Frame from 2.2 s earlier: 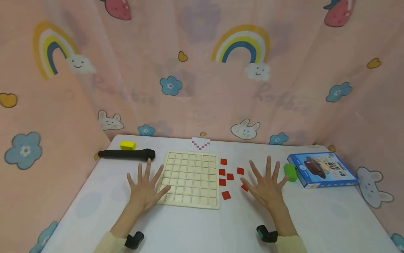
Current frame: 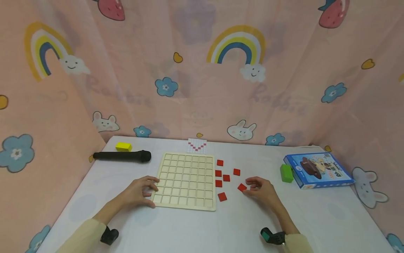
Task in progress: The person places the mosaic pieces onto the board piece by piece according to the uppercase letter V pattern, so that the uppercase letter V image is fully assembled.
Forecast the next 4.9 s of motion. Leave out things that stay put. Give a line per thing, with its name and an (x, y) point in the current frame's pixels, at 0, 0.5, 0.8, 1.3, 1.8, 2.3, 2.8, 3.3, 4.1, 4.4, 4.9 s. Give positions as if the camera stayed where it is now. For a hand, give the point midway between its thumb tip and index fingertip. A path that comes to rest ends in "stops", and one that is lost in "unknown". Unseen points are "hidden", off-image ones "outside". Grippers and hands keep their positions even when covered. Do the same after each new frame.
red square mosaic tile: (242, 188) (242, 187) (244, 187) (245, 186) (245, 186) (245, 186) (244, 186) (240, 186) (231, 187) (227, 188) (219, 187)
right hand: (250, 184) (249, 185) (251, 184) (253, 183) (254, 183) (254, 183) (252, 183) (249, 183) (240, 184) (235, 185) (228, 185)

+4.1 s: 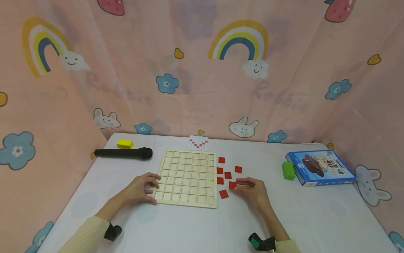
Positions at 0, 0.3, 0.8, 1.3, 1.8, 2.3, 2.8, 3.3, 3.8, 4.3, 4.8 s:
red square mosaic tile: (233, 185) (228, 185) (221, 185) (213, 186) (204, 188) (194, 190) (190, 190) (188, 189) stops
right hand: (241, 182) (236, 183) (229, 183) (222, 184) (212, 186) (201, 187) (197, 187) (195, 186) (194, 187) (209, 185) (231, 187)

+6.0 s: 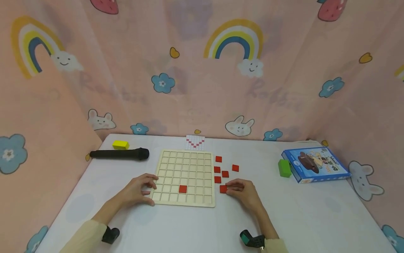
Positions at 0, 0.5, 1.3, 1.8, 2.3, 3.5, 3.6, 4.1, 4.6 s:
red square mosaic tile: (223, 189) (222, 187) (213, 184) (204, 182) (193, 180) (178, 181) stops
right hand: (231, 187) (231, 184) (222, 182) (213, 180) (202, 178) (187, 179) (186, 179) (185, 179) (189, 178)

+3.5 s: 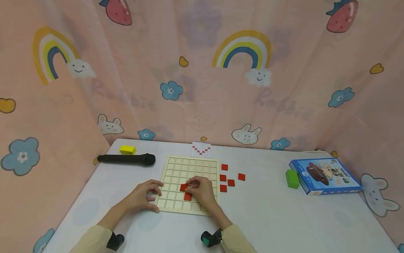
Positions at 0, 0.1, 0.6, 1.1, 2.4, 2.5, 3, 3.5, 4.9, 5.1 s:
red square mosaic tile: (242, 177) (242, 177) (242, 177) (242, 177) (242, 177) (242, 177) (242, 176) (243, 177) (214, 176) (206, 176)
right hand: (192, 185) (191, 185) (190, 185) (195, 184) (243, 182) (248, 179) (249, 175) (251, 174) (222, 174) (214, 174)

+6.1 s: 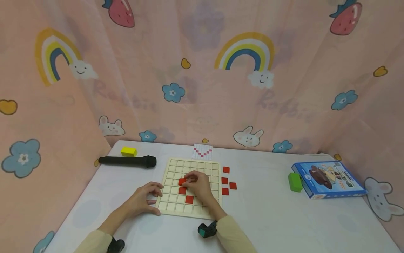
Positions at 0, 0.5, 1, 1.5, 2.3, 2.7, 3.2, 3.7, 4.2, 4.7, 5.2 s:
red square mosaic tile: (233, 186) (233, 186) (233, 186) (233, 186) (233, 186) (233, 186) (233, 186) (234, 184) (231, 182) (222, 178) (209, 175)
right hand: (189, 180) (187, 180) (186, 179) (185, 179) (203, 177) (230, 178) (241, 183) (242, 182) (240, 180) (230, 178) (218, 173)

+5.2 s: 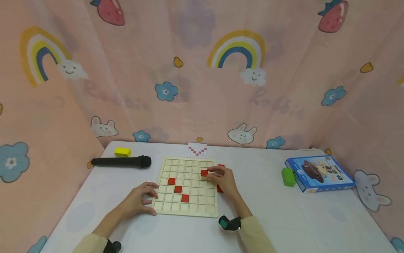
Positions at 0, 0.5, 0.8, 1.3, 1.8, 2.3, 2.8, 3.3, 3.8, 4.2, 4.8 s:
red square mosaic tile: (204, 173) (191, 173) (185, 173) (176, 173) (172, 174) (169, 174) (168, 174) stops
right hand: (213, 171) (199, 171) (194, 171) (185, 171) (180, 172) (178, 172) (177, 171) (176, 172) (176, 171) (182, 169) (203, 170)

